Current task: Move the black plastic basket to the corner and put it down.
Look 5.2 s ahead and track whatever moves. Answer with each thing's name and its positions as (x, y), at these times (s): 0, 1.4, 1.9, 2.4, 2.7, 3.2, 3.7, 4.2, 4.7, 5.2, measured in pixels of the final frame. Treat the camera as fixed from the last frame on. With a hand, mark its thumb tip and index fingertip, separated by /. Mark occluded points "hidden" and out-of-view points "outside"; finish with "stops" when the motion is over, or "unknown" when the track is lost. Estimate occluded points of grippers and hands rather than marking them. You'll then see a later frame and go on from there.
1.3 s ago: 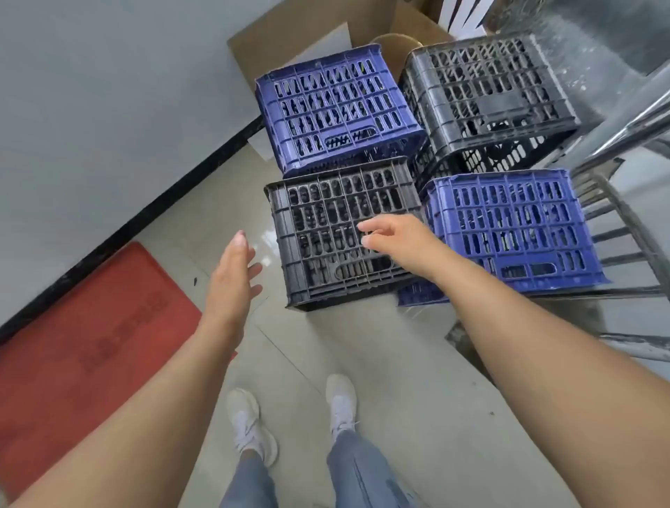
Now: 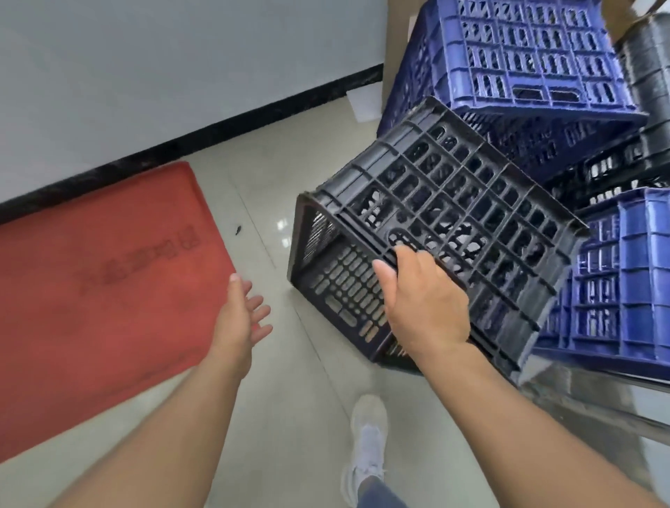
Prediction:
black plastic basket: (431, 246) (82, 369) outside outside outside outside outside outside outside outside
left hand: (234, 274)/(252, 279) outside outside unknown
right hand: (374, 262)/(395, 265) (215, 257)/(209, 276) outside outside unknown

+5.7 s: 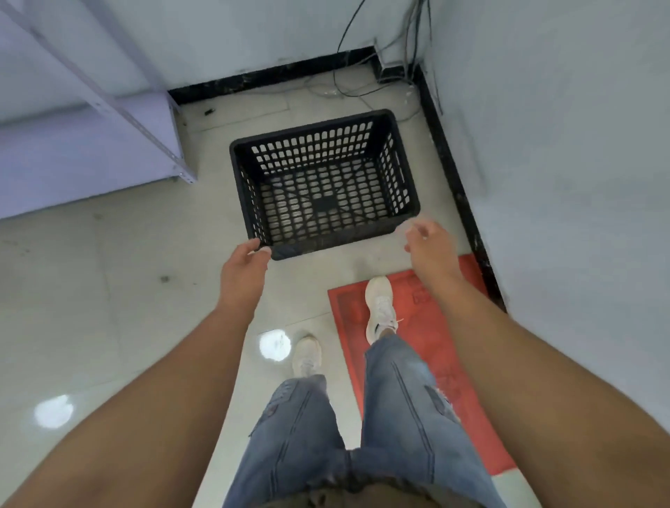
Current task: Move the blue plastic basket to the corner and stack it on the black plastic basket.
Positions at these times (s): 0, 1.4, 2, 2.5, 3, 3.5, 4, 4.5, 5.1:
left hand: (268, 248)/(263, 241) outside outside outside outside outside outside outside outside
right hand: (409, 227)/(409, 224) outside outside outside outside outside outside outside outside

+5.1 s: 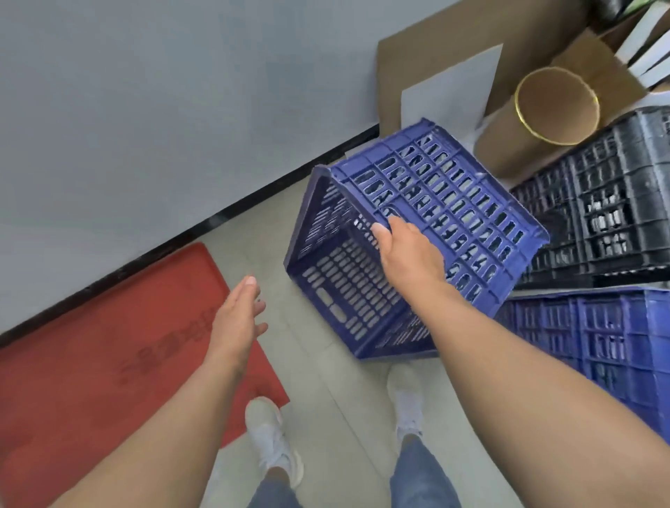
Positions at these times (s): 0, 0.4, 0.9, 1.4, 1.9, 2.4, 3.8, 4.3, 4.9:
blue plastic basket: (408, 241) (350, 277) (345, 288) (254, 322) (131, 397) (109, 401) outside outside outside
left hand: (249, 277)/(250, 271) (210, 293)/(216, 291) (228, 287)/(249, 300) (89, 347)/(124, 358) outside outside outside unknown
right hand: (378, 220)/(388, 224) (390, 212)/(387, 227) (431, 231)/(422, 245) (337, 261)/(330, 268) (191, 329)/(189, 335) (151, 343)/(145, 358) outside outside outside

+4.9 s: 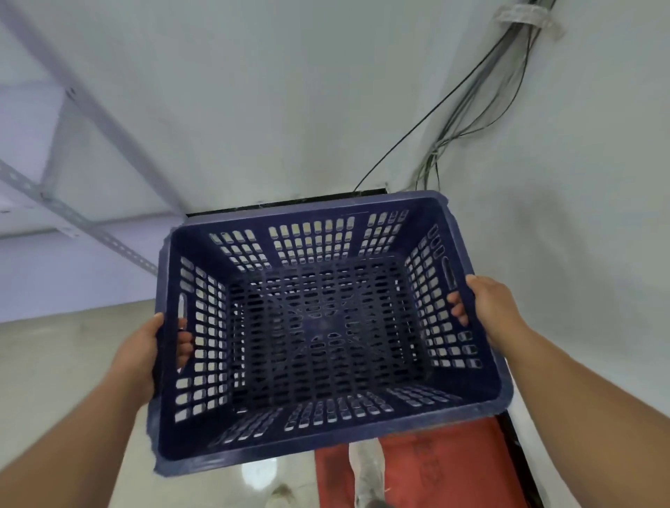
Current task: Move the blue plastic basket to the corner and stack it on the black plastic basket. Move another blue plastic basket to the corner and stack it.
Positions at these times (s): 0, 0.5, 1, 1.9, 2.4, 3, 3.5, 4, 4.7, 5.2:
left hand: (162, 314)/(187, 327) (187, 301)/(210, 312) (178, 316)/(201, 328) (182, 313)/(203, 324) (181, 318)/(203, 329) (180, 322)/(195, 333) (209, 347)/(197, 332) (185, 486)/(179, 447) outside unknown
right hand: (468, 277)/(457, 283) (449, 265)/(438, 273) (447, 276)/(437, 281) (447, 276)/(435, 285) (448, 278)/(435, 286) (452, 277)/(444, 289) (413, 302)/(414, 317) (426, 500)/outside unknown

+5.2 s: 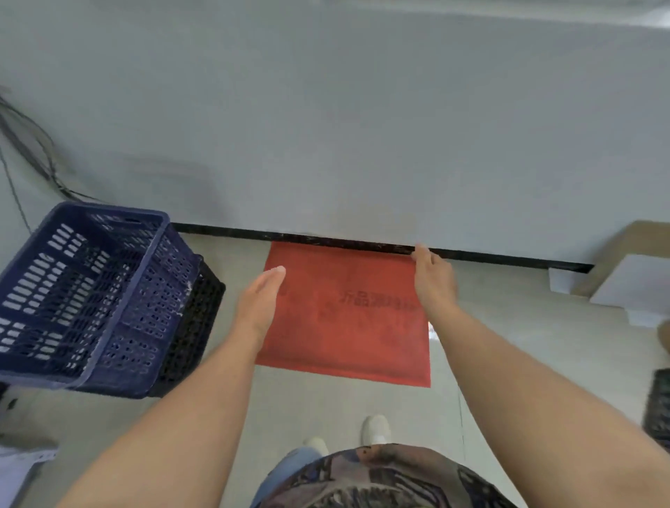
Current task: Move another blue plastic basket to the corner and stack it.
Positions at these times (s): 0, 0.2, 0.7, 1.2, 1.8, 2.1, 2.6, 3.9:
left hand: (282, 270)/(281, 268) (312, 278)/(310, 272) (472, 325)/(459, 306) outside outside outside outside outside/(663, 398)
right hand: (423, 242)/(410, 261) (463, 279)/(443, 297) (657, 401)/(606, 400) outside outside outside outside outside

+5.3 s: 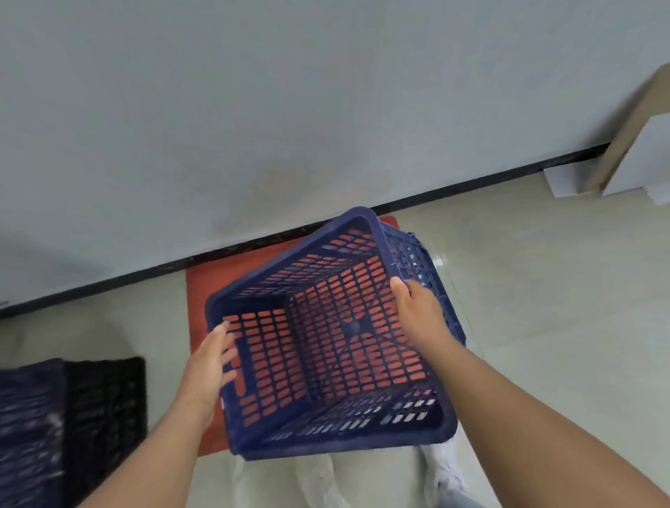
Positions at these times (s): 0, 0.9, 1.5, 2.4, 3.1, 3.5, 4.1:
blue plastic basket: (335, 335) (346, 329) (315, 323) (265, 364) outside outside outside
left hand: (222, 326)/(231, 318) (235, 327)/(254, 338) (204, 329)/(224, 333) (21, 467)/(71, 463) unknown
right hand: (394, 277)/(395, 300) (435, 272)/(433, 283) (400, 278)/(388, 291) (371, 243)/(367, 265) outside unknown

